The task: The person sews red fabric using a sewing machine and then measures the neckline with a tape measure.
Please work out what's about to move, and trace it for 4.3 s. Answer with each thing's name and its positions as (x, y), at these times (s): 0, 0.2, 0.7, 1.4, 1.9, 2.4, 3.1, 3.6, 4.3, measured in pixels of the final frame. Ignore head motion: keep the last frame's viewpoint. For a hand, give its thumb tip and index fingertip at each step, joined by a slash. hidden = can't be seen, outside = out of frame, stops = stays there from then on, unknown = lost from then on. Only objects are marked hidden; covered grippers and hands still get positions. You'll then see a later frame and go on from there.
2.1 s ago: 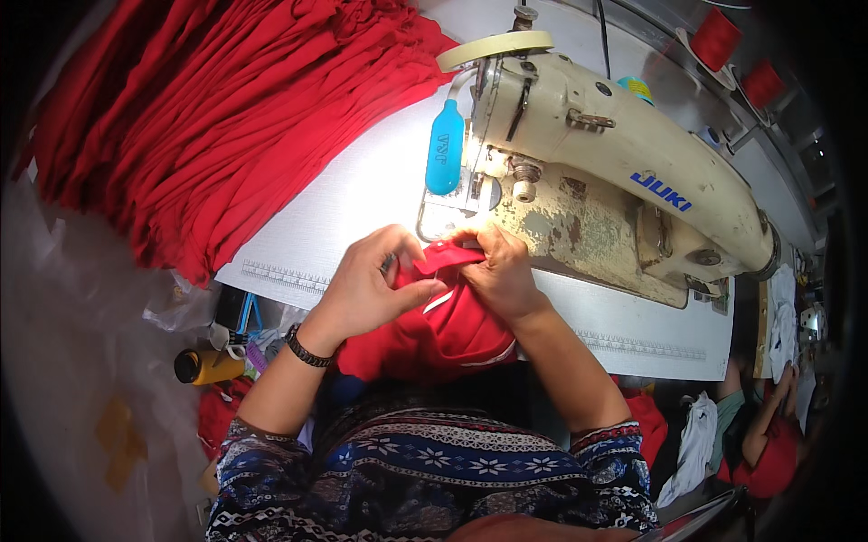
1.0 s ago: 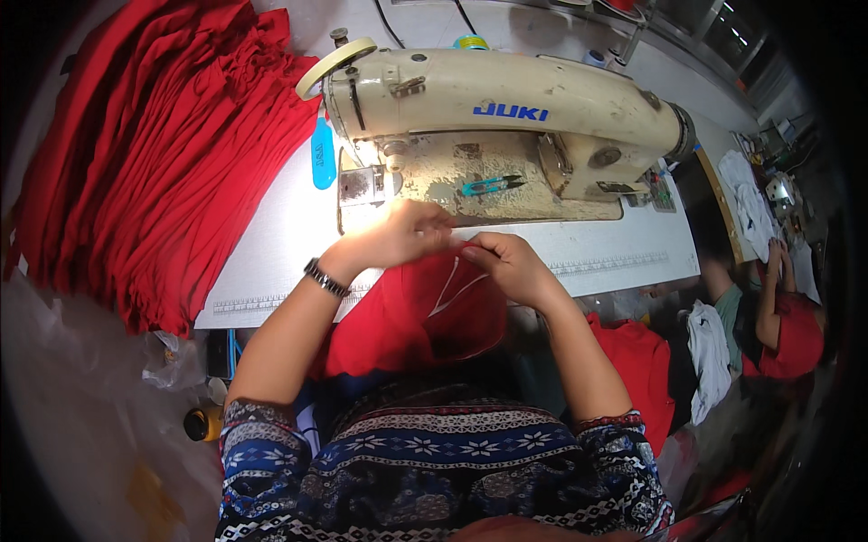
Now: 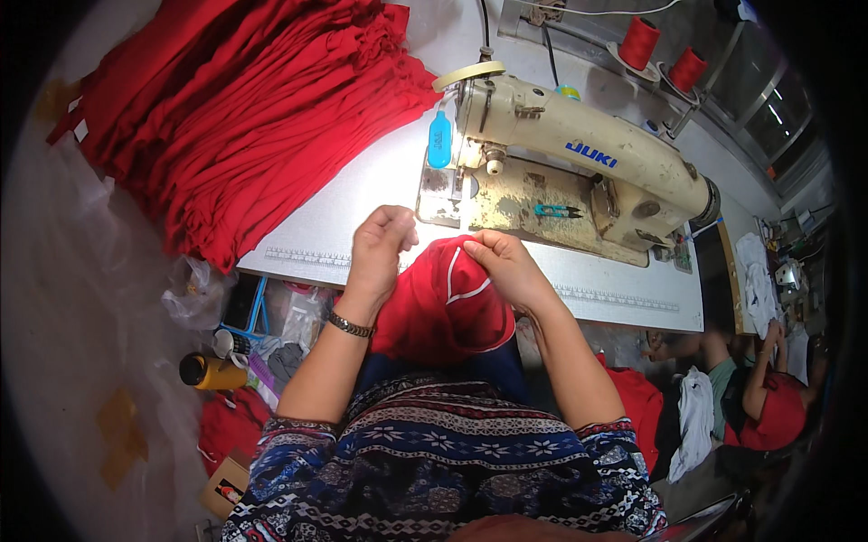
red shirt with white neck trim: (441, 304) (438, 303) (436, 320) (400, 312) (333, 227) (380, 249) (387, 238) (384, 217) (368, 215)
left hand: (406, 213)/(410, 219) (429, 225)/(432, 224) (423, 326)/(428, 320) (351, 279)/(354, 274) (405, 152)/(403, 144) (437, 187)/(435, 175) (439, 175)/(446, 156) (347, 189)/(354, 166) (446, 242)/(451, 201)
right hand: (465, 244)/(452, 248) (462, 246)/(455, 251) (490, 282)/(493, 275) (432, 294)/(429, 285) (393, 220)/(398, 206) (443, 260)/(448, 218) (449, 244)/(458, 208) (451, 244)/(460, 205) (454, 247)/(465, 202)

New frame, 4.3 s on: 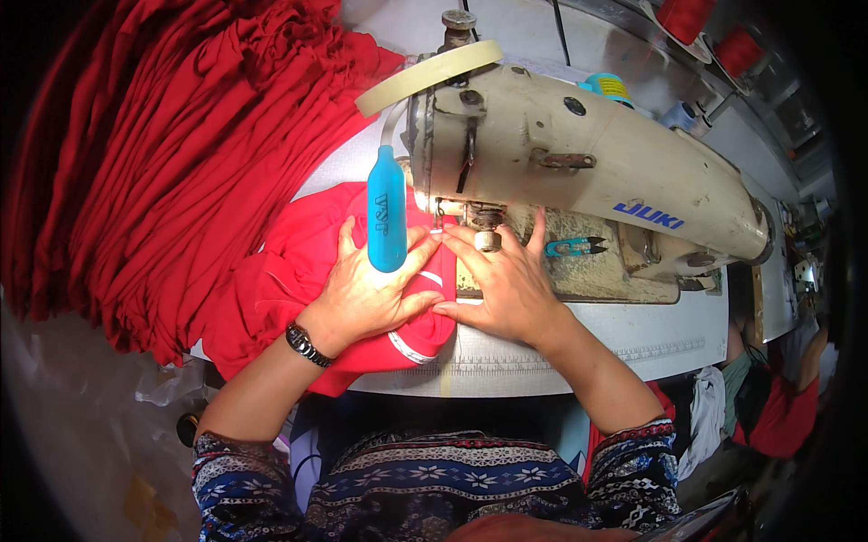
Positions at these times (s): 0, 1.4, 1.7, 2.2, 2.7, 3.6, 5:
red shirt with white neck trim: (323, 278) (294, 278) (314, 278) (320, 278) stops
left hand: (428, 296)/(430, 240) (395, 210)/(398, 200) (422, 295)/(436, 282) (421, 280)/(427, 237) (418, 281)/(426, 233) (406, 281)/(423, 231) (413, 282)/(425, 224)
right hand: (438, 308)/(450, 241) (429, 235)/(440, 219) (442, 255)/(446, 237) (429, 288)/(442, 241) (431, 287)/(451, 247) (428, 281)/(447, 245) (660, 304)/(684, 280)

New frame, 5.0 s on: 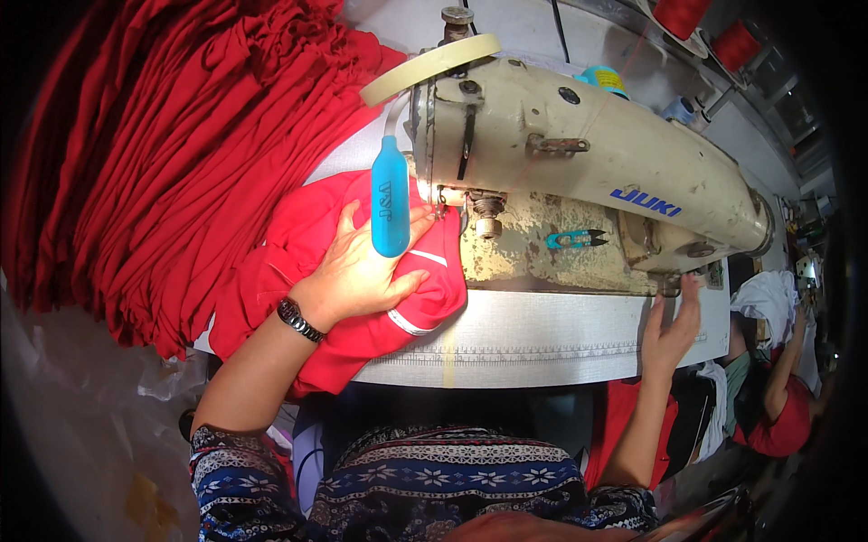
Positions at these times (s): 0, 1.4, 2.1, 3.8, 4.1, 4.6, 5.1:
red shirt with white neck trim: (325, 271) (321, 271) (308, 274) (320, 260) (316, 261) (315, 261) (308, 254)
left hand: (415, 274)/(428, 216) (447, 295)/(449, 285) (416, 235)/(414, 228) (422, 286)/(430, 240) (426, 297)/(428, 234) (426, 298)/(428, 229) (409, 209)/(406, 197)
right hand: (661, 297)/(685, 273) (470, 272)/(452, 243) (450, 231)/(443, 224) (453, 277)/(445, 262) (452, 274)/(445, 261) (453, 267)/(442, 248) (446, 207)/(457, 220)

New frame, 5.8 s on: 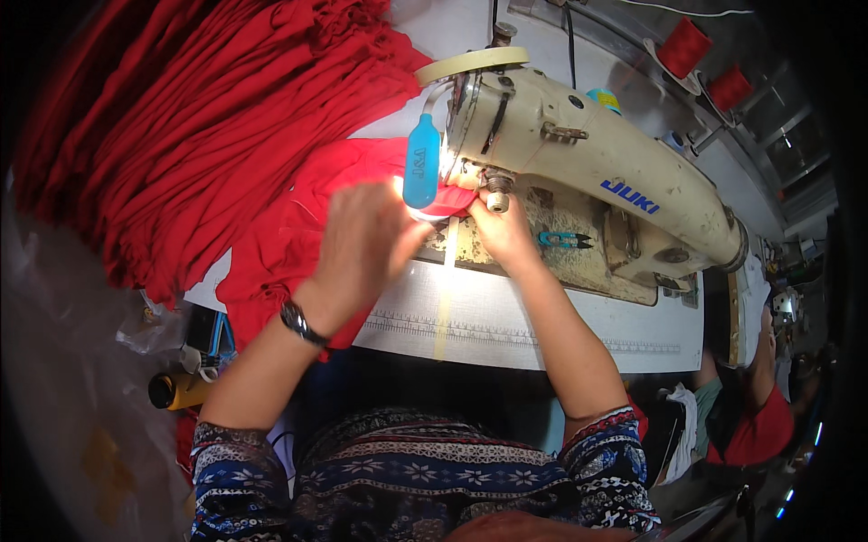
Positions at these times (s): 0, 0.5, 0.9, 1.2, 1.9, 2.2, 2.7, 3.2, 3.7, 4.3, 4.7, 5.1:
red shirt with white neck trim: (309, 233) (325, 226) (322, 226) (318, 225) (322, 224) stops
left hand: (428, 226)/(419, 208) (442, 222)/(428, 209) (440, 215)/(428, 212) (439, 215)/(429, 212) (427, 221)/(427, 214) (420, 235)/(424, 225) (424, 226)/(426, 214) (450, 221)/(436, 206) (444, 217)/(444, 202) (440, 218)/(437, 209) (419, 237)/(436, 224) (433, 263)/(429, 238)
right hand: (464, 197)/(466, 200) (460, 198)/(457, 201) (455, 200)/(457, 198) (454, 203)/(457, 205) (450, 213)/(451, 207) (453, 224)/(450, 212) (458, 211)/(458, 207) (465, 209)/(459, 195) (467, 211)/(464, 201) (457, 220)/(458, 213) (458, 234)/(454, 221) (453, 251)/(448, 233)

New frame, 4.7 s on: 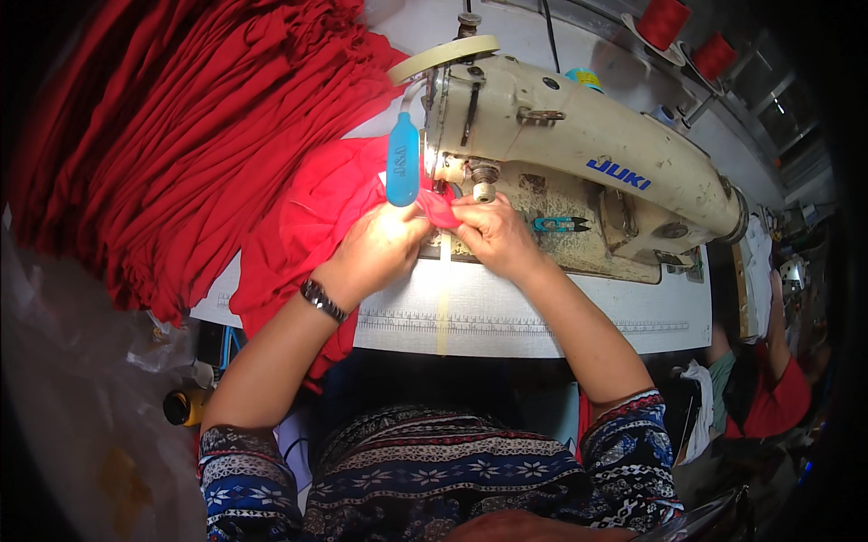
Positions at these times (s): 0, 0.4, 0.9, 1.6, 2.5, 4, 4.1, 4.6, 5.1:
left hand: (416, 235)/(431, 221) (432, 260)/(426, 236) (432, 239)/(432, 216) (415, 183)/(413, 178) (417, 205)/(414, 189) (430, 278)/(437, 214) (432, 277)/(437, 214) (428, 273)/(437, 211) (412, 265)/(423, 214)
right hand: (455, 229)/(450, 216) (451, 246)/(445, 229) (452, 229)/(447, 215) (426, 210)/(422, 201) (427, 208)/(428, 201) (438, 265)/(443, 229) (437, 265)/(444, 231) (437, 262)/(447, 235) (435, 251)/(447, 226)

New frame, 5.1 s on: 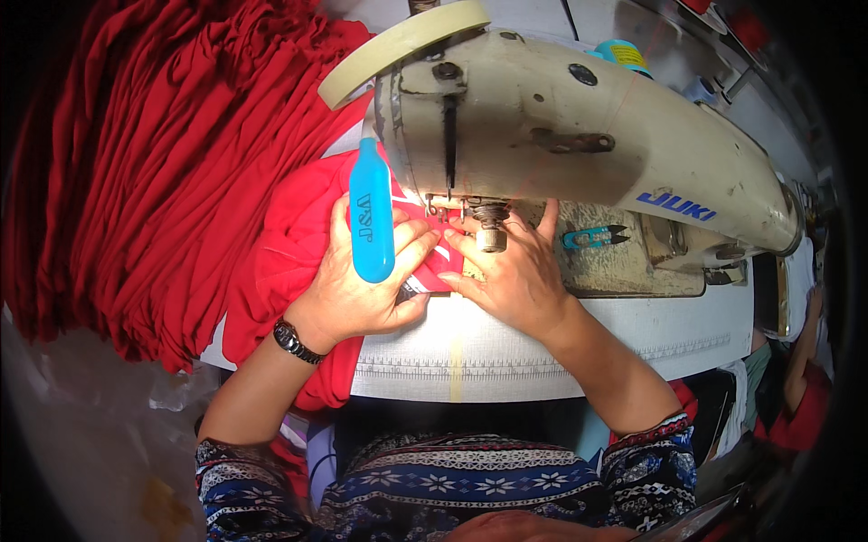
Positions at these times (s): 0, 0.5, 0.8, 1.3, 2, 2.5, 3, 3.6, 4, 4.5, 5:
left hand: (422, 296)/(428, 236) (410, 284)/(426, 229) (413, 286)/(431, 231) (430, 287)/(434, 268) (416, 238)/(421, 216) (443, 316)/(443, 271) (440, 298)/(440, 242) (425, 299)/(426, 244) (421, 285)/(428, 242) (417, 267)/(426, 234) (416, 261)/(426, 224)
right hand: (447, 278)/(459, 245) (446, 273)/(460, 244) (446, 269)/(453, 242) (455, 251)/(452, 240) (442, 256)/(444, 244) (455, 259)/(458, 237) (449, 298)/(454, 249) (447, 303)/(454, 256) (445, 300)/(451, 251) (446, 284)/(453, 240) (443, 275)/(456, 233)

